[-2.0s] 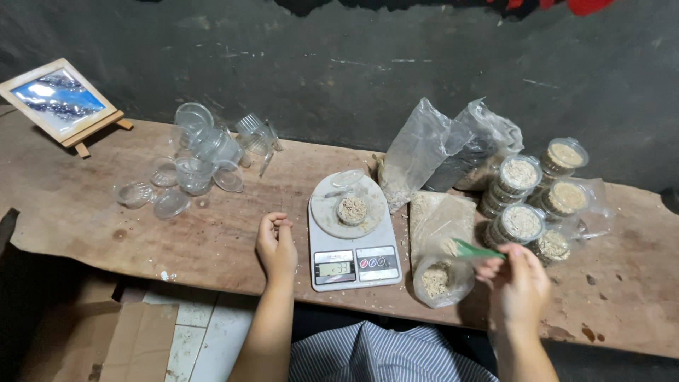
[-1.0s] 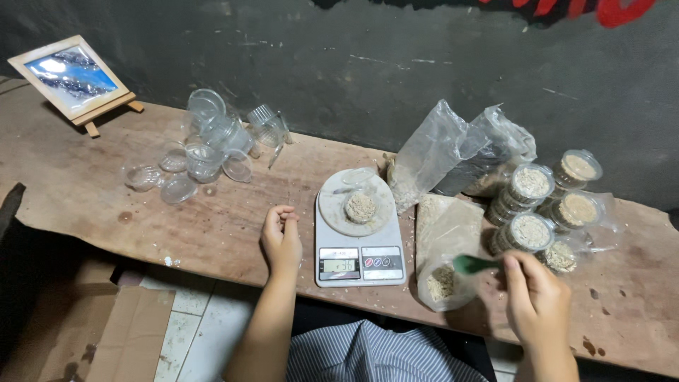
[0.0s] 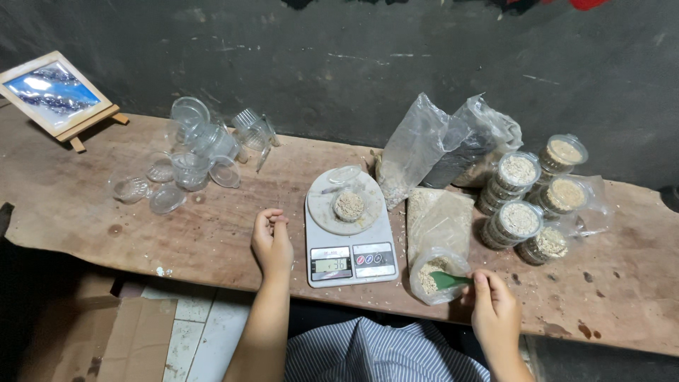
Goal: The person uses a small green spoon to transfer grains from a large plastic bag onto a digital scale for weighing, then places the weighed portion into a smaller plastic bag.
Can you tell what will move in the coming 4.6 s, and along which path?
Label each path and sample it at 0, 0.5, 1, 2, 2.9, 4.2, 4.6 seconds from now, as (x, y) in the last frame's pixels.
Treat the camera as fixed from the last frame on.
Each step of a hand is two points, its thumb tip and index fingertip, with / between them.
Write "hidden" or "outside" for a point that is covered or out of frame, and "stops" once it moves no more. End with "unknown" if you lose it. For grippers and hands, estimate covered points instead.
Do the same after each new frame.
small green spoon: (453, 280) (448, 279) (451, 276) (381, 194) (452, 264) (439, 245) (433, 226)
right hand: (480, 276)/(468, 278) (474, 272)/(462, 275) (487, 271)/(476, 273) (411, 187)/(399, 189) (474, 287)/(464, 273) (443, 257)/(437, 247) (440, 246)/(434, 233)

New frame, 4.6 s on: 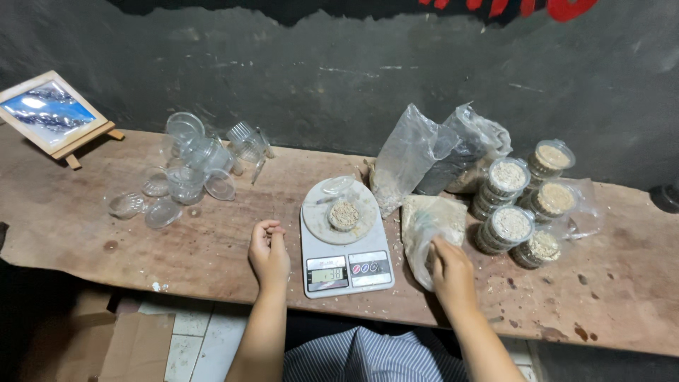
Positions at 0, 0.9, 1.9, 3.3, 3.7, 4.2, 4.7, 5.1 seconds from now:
small green spoon: (429, 232) (444, 271) (446, 280) (451, 280) (444, 276) (439, 286) (456, 282) (456, 230)
right hand: (435, 252)/(430, 239) (460, 287)/(453, 273) (471, 285)/(459, 279) (478, 286)/(469, 281) (464, 282)/(454, 278) (464, 286)/(452, 281) (491, 282)/(479, 281) (491, 229)/(475, 229)

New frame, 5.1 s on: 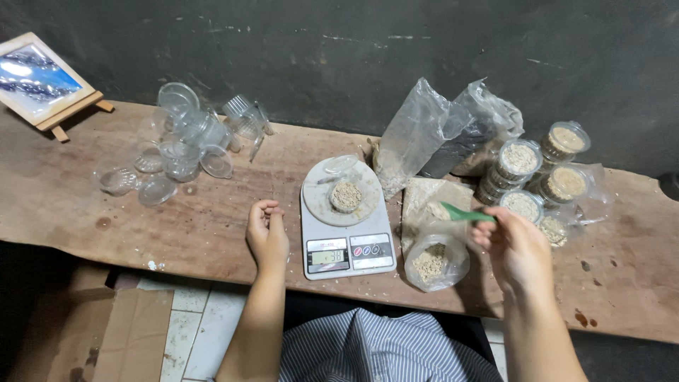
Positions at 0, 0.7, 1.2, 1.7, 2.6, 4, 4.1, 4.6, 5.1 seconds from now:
small green spoon: (462, 214) (372, 183) (371, 192) (455, 264) (440, 252) (449, 269) (446, 270) (449, 274) (436, 269)
left hand: (275, 213)/(275, 206) (276, 209)/(277, 206) (275, 216)/(287, 211) (253, 217)/(281, 196) (264, 210)/(292, 206) (264, 210)/(293, 210) (264, 210)/(293, 211) (256, 211)/(291, 211) (256, 211)/(290, 212)
right hand: (498, 215)/(481, 214) (390, 195)/(380, 189) (390, 206)/(382, 200) (476, 276)/(470, 264) (446, 261)/(440, 248) (464, 282)/(460, 273) (462, 279)/(457, 272) (474, 268)/(460, 272) (465, 269)/(451, 267)

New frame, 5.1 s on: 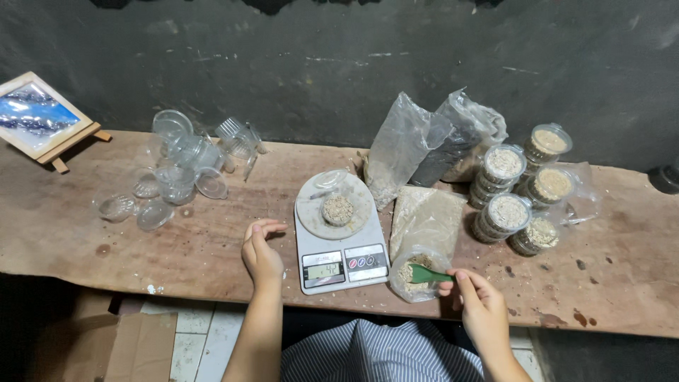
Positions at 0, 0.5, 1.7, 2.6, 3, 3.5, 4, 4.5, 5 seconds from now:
small green spoon: (431, 276) (431, 265) (434, 275) (457, 256) (382, 208) (357, 200) (349, 202) (358, 203) (361, 196)
left hand: (251, 229)/(285, 228) (253, 229)/(285, 229) (245, 233)/(283, 230) (252, 230)/(286, 230) (258, 227)/(285, 231) (264, 229)/(284, 232) stops
right hand: (459, 274)/(446, 272) (448, 288)/(443, 275) (466, 279)/(451, 275) (501, 259)/(481, 255) (419, 202)/(404, 201) (380, 186)/(373, 188) (370, 189)/(363, 191) (380, 191)/(371, 193) (381, 189)/(373, 188)

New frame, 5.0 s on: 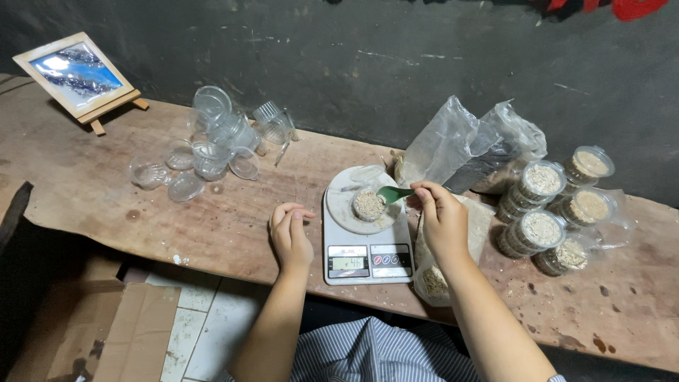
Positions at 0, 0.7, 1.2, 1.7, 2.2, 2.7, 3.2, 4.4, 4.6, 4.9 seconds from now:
small green spoon: (396, 193) (384, 193) (377, 200) (377, 196) (417, 196) (466, 242) (460, 289) (446, 284) (454, 284) (460, 284)
right hand: (417, 188)/(409, 187) (400, 196)/(393, 194) (396, 195)/(388, 194) (389, 205)/(383, 201) (446, 213)/(435, 211) (503, 262)/(492, 249) (480, 297)/(477, 290) (472, 292)/(463, 286) (484, 292)/(473, 286) (500, 291)/(486, 286)

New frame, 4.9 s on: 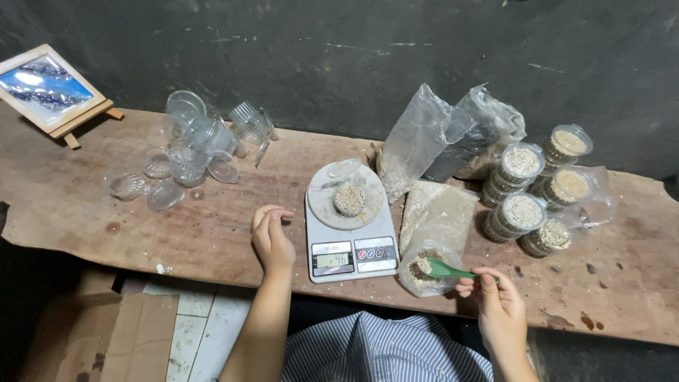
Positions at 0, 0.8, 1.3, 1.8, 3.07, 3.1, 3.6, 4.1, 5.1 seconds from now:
small green spoon: (447, 271) (380, 190) (374, 180) (366, 193) (353, 251) (350, 253) (446, 271) (428, 265) (411, 202)
right hand: (486, 275)/(472, 271) (416, 185)/(405, 185) (390, 185)/(385, 179) (382, 195)/(376, 191) (368, 257)/(363, 249) (366, 259)/(361, 251) (458, 263)/(471, 276) (451, 275)/(443, 267) (450, 208)/(438, 204)

